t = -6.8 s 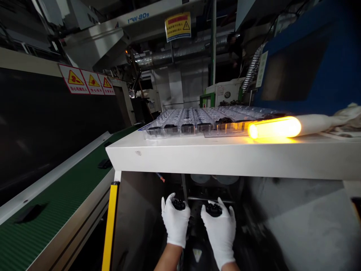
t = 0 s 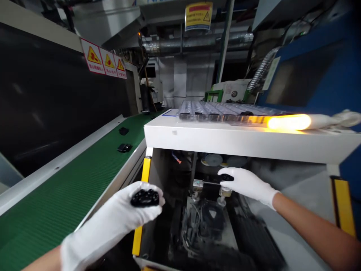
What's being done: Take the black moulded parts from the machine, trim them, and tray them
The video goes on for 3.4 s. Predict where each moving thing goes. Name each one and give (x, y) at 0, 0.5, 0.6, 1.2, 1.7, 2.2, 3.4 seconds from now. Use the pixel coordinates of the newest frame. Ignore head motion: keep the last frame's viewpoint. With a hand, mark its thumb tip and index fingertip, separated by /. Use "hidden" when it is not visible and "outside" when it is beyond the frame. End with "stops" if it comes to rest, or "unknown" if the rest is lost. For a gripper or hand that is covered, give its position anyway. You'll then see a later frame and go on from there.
black moulded plastic part: (145, 199) (193, 175) (194, 174) (201, 175) (198, 175) (198, 177) (200, 178)
left hand: (159, 207)/(155, 195) (204, 181)/(197, 176) (206, 179)/(199, 174) (210, 179)/(206, 175) (204, 174)/(200, 174) (205, 175)/(199, 175) (207, 178)/(200, 175)
right hand: (223, 181)/(218, 174) (229, 185)/(223, 180) (229, 186)/(224, 181) (226, 184)/(222, 176) (223, 175)/(225, 176) (222, 176)/(226, 176) (221, 179)/(227, 179)

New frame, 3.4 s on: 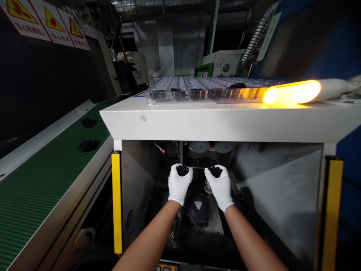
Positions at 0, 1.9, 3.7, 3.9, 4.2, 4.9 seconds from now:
left hand: (190, 169)/(183, 166) (178, 172)/(179, 169) (182, 171)/(183, 168) (180, 169)/(182, 167) (181, 168)/(182, 168) (189, 181)/(190, 177)
right hand: (206, 169)/(212, 168) (187, 172)/(188, 171) (187, 173)/(184, 167) (190, 173)/(186, 166) (189, 175)/(181, 169) (217, 184)/(218, 174)

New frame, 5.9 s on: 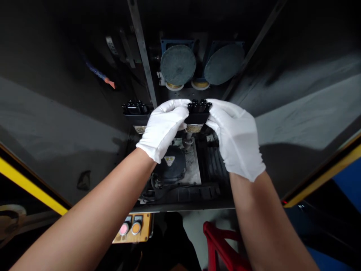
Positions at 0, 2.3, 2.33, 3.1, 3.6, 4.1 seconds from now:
right hand: (216, 109)/(204, 100) outside outside outside unknown

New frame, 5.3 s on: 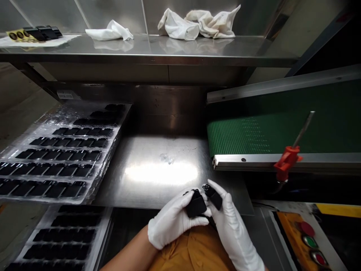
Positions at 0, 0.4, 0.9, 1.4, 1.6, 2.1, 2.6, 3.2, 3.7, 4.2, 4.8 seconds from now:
black moulded plastic part: (195, 203) (191, 200) (193, 201) (195, 204) (194, 203) (198, 195) (189, 190) (189, 195) (177, 187) (177, 190) (187, 198)
black moulded plastic part: (213, 196) (207, 198) (212, 198) (214, 198) (213, 197) (212, 192) (205, 192) (205, 192) (199, 188) (198, 181) (197, 183)
left hand: (194, 193)/(205, 195) (193, 207)/(198, 193) (191, 213)/(202, 192) (189, 225)/(203, 192) (187, 223)/(201, 192) (205, 216)/(208, 187) (203, 199)/(200, 190) (205, 202)/(202, 198) (189, 190)/(189, 185) (189, 196)/(186, 183) (202, 209)/(197, 192)
right hand: (222, 195)/(210, 182) (216, 198)/(212, 184) (213, 204)/(218, 190) (212, 204)/(218, 191) (209, 203)/(216, 190) (213, 196)/(214, 187) (208, 196)/(205, 190) (205, 197)/(207, 190) (196, 193)/(200, 187) (198, 185)/(200, 178) (265, 174)/(290, 165)

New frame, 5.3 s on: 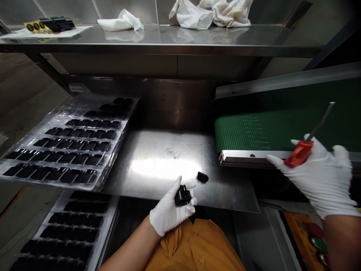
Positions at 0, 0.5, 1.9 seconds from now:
black moulded plastic part: (183, 196) (180, 212) hidden
red air blow gun: (300, 154) hidden (210, 226)
left hand: (183, 178)/(194, 186) (183, 224)/(186, 213) unknown

